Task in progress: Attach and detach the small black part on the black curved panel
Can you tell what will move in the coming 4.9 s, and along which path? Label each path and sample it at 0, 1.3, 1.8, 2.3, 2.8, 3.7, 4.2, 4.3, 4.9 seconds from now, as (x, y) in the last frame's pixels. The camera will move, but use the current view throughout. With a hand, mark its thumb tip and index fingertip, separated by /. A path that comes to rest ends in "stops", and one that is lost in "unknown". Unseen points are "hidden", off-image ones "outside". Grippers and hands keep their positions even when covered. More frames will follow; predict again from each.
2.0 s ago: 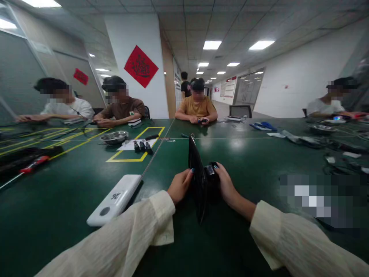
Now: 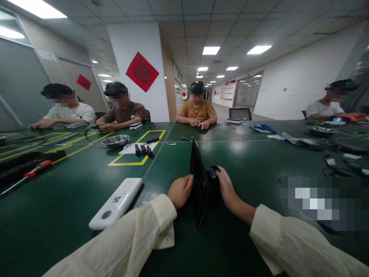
left hand: (194, 177)/(196, 187) (193, 177)/(196, 181) (192, 176)/(194, 179) (193, 176)/(193, 179) (193, 176)/(195, 183) (193, 176)/(195, 181) (193, 175)/(193, 188) (193, 175)/(192, 188) (191, 177)/(194, 180)

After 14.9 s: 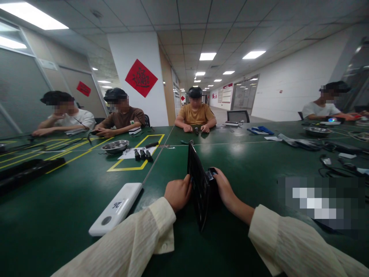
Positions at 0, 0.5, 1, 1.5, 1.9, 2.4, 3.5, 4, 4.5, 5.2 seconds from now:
left hand: (191, 183)/(189, 182) (192, 183)/(189, 184) (191, 179)/(193, 184) (190, 180)/(193, 185) (190, 182)/(192, 187) (189, 182)/(190, 176) (191, 179)/(193, 188) (191, 180)/(193, 178) (191, 181)/(193, 180) (190, 181)/(194, 185)

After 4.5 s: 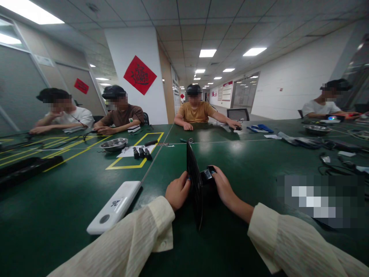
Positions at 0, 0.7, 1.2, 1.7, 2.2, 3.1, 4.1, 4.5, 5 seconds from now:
left hand: (190, 180)/(192, 178) (189, 179)/(193, 183) (190, 178)/(190, 191) (190, 179)/(193, 179) (190, 179)/(193, 182) (189, 178)/(191, 178) (189, 179)/(193, 183) (190, 179)/(194, 186) (192, 177)/(192, 190)

